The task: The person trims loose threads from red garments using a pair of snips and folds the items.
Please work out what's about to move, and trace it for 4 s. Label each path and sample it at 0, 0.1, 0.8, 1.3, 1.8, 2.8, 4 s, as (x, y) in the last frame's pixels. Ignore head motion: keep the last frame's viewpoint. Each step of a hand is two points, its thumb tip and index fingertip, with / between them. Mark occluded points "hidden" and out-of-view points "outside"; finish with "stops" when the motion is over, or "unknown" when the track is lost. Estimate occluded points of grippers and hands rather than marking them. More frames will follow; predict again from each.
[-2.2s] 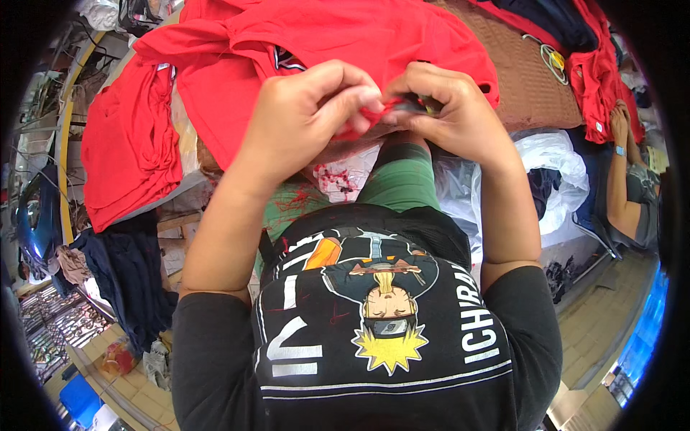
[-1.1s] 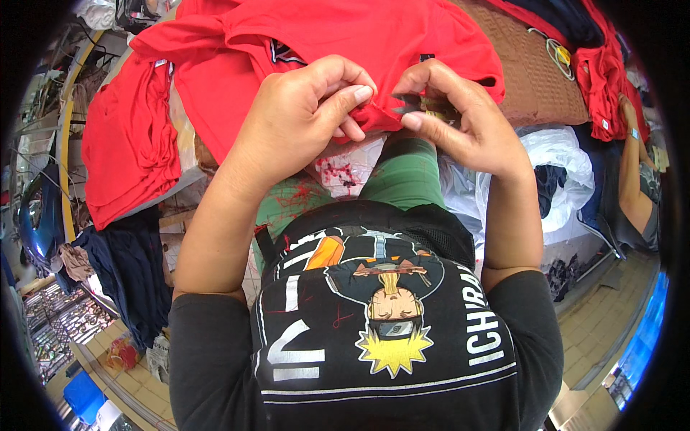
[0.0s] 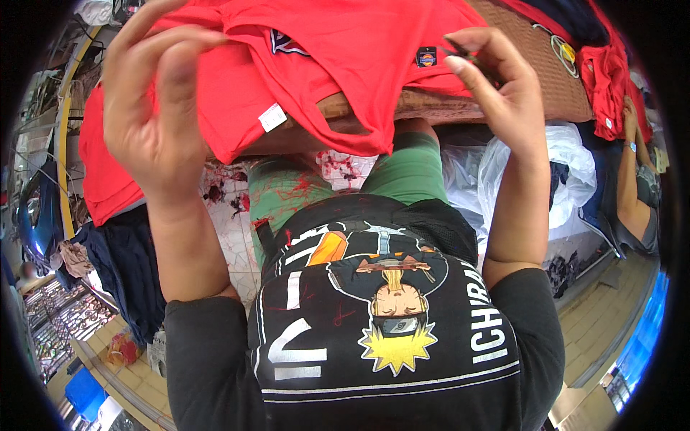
red shirt with logo patch: (340, 54) (340, 54) (340, 54) (326, 43) (334, 26) (343, 8) (370, 39)
yellow and black thread snips: (468, 57) (471, 53) (462, 56) (416, 83) (435, 35) (577, 73) (463, 90)
left hand: (210, 48)/(213, 37) (255, 107)/(230, 96) (255, 186)/(241, 140) (341, 68)/(342, 21) (303, 37)/(322, 49) (361, 209)/(374, 187) (409, 94)/(417, 60)
right hand: (452, 61)/(450, 41) (460, 59)/(460, 38) (447, 64)/(449, 41) (382, 92)/(386, 65) (399, 28)/(403, 51) (565, 59)/(572, 51) (433, 84)/(433, 80)

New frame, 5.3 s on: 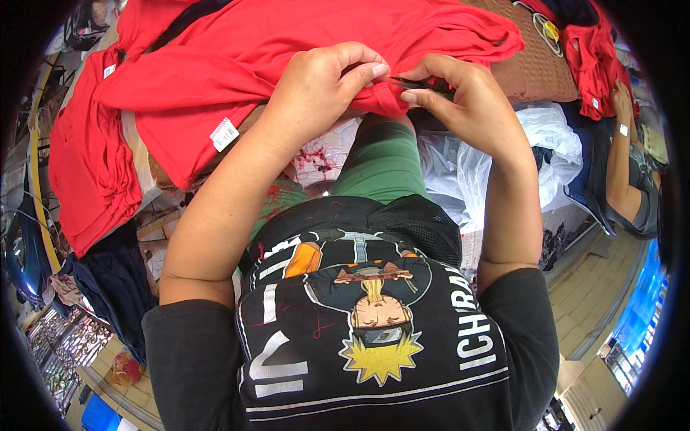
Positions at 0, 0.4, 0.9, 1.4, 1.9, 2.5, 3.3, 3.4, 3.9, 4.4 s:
red shirt with logo patch: (302, 54) (300, 53) (332, 57) (302, 47) (309, 49) (290, 49) (310, 50) (310, 50) (306, 52) (338, 51)
yellow and black thread snips: (423, 84) (417, 84) (443, 97) (422, 100) (420, 99) (412, 104) (414, 105) (415, 105) (406, 83) (409, 96)
left hand: (380, 70)/(379, 64) (379, 69)/(378, 62) (274, 106)/(282, 155) (364, 108)/(361, 73) (363, 99)/(361, 80) (357, 69)/(350, 67) (368, 99)/(353, 77) (366, 93)/(352, 80) (362, 79)/(349, 71) (302, 42)/(315, 46)
right hand: (411, 97)/(414, 80) (404, 94)/(408, 80) (419, 108)/(427, 85) (386, 99)/(385, 84) (384, 98)/(384, 81) (375, 102)/(382, 96) (380, 105)/(384, 96) (383, 106)/(388, 98) (396, 91)/(403, 69) (374, 114)/(385, 99)

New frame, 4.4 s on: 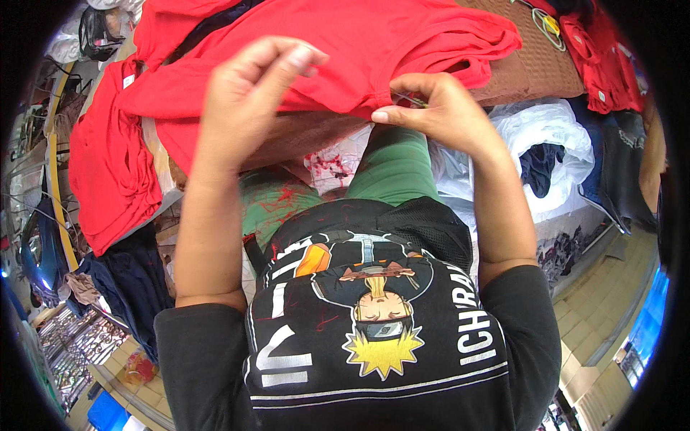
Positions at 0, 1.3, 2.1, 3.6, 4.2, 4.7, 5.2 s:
red shirt with logo patch: (340, 59) (302, 57) (337, 66) (278, 62) (272, 61) (303, 79) (303, 79)
yellow and black thread snips: (410, 98) (422, 78) (422, 62) (375, 91) (370, 100) (442, 58) (419, 37)
left hand: (304, 53)/(317, 56) (363, 77)/(361, 75) (283, 82)/(298, 113) (328, 67)/(333, 74) (323, 75)/(331, 79) (284, 76)/(294, 55) (398, 151)/(393, 108)
right hand: (377, 116)/(388, 102) (417, 94)/(424, 74) (415, 72)/(415, 51) (372, 103)/(371, 89) (372, 107)/(371, 90) (426, 79)/(420, 54) (618, 292)/(605, 289)

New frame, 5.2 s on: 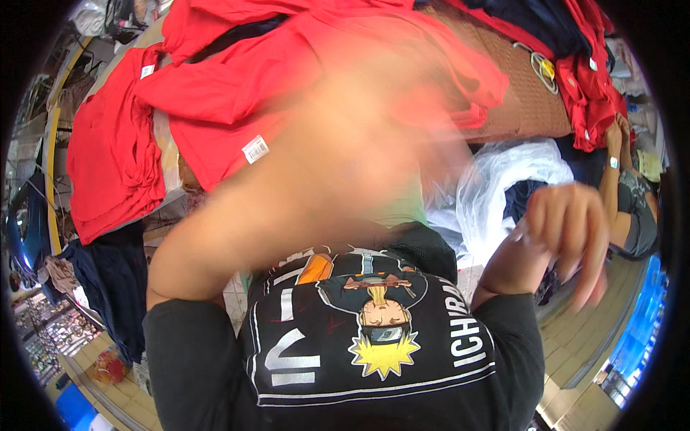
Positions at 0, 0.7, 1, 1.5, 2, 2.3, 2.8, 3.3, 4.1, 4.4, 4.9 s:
red shirt with logo patch: (270, 92) (299, 65) (335, 64) (318, 51) (333, 51) (312, 69) (325, 61) (317, 66) (301, 63) (252, 65) (264, 53)
yellow and black thread snips: (430, 80) (409, 55) (402, 48) (433, 51) (458, 56) (471, 59) (483, 71) (492, 79) stops
left hand: (428, 178)/(424, 145) (486, 182)/(492, 157) (337, 26)/(298, 3) outside (315, 6)/outside (345, 125)/(371, 83) (264, 14)/(263, 8) unknown
right hand: (592, 292)/(580, 290) (389, 24)/(390, 17) (391, 48)/(391, 42) (543, 41)/(534, 27) (448, 22)/(447, 14) (440, 50)/(451, 60) (487, 32)/(484, 26) (481, 74)/(489, 66) (462, 86)/(463, 85) (599, 68)/(569, 31) (372, 54)/(374, 55)

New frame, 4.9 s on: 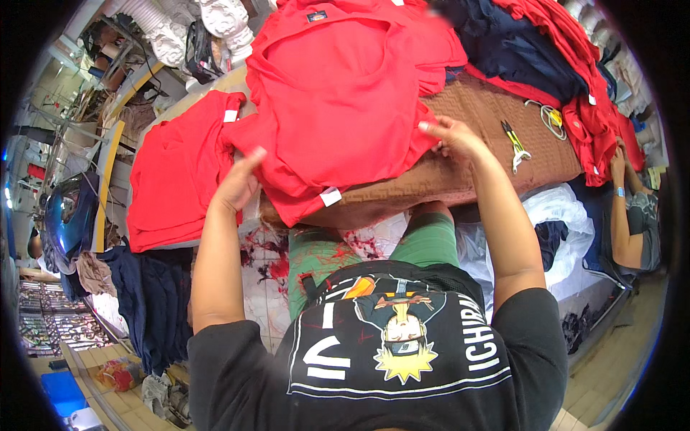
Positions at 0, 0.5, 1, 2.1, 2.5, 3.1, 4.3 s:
red shirt with logo patch: (336, 119) (290, 71) (194, 110) (187, 161) stops
red shirt with white tag: (431, 43) (431, 43) (431, 43) (431, 43) (347, 52) (413, 113) (362, 135)
left hand: (253, 143)/(271, 142) (101, 67)/(114, 51) (50, 135)/(56, 130) (272, 64)/(255, 61) (278, 42)/(265, 44) (306, 87)/(295, 94) (347, 96)/(327, 80)
right hand: (420, 127)/(420, 127) outside outside (406, 143)/(406, 131) (384, 94)/(389, 88) (540, 114)/(526, 98) (400, 123)/(403, 107)

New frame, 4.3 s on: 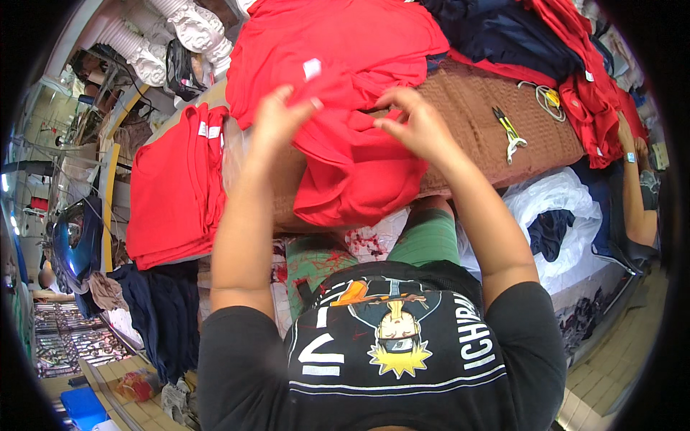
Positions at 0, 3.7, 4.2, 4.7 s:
red shirt with white tag: (350, 135) (393, 139) hidden hidden
left hand: (320, 102)/(300, 87) outside unknown

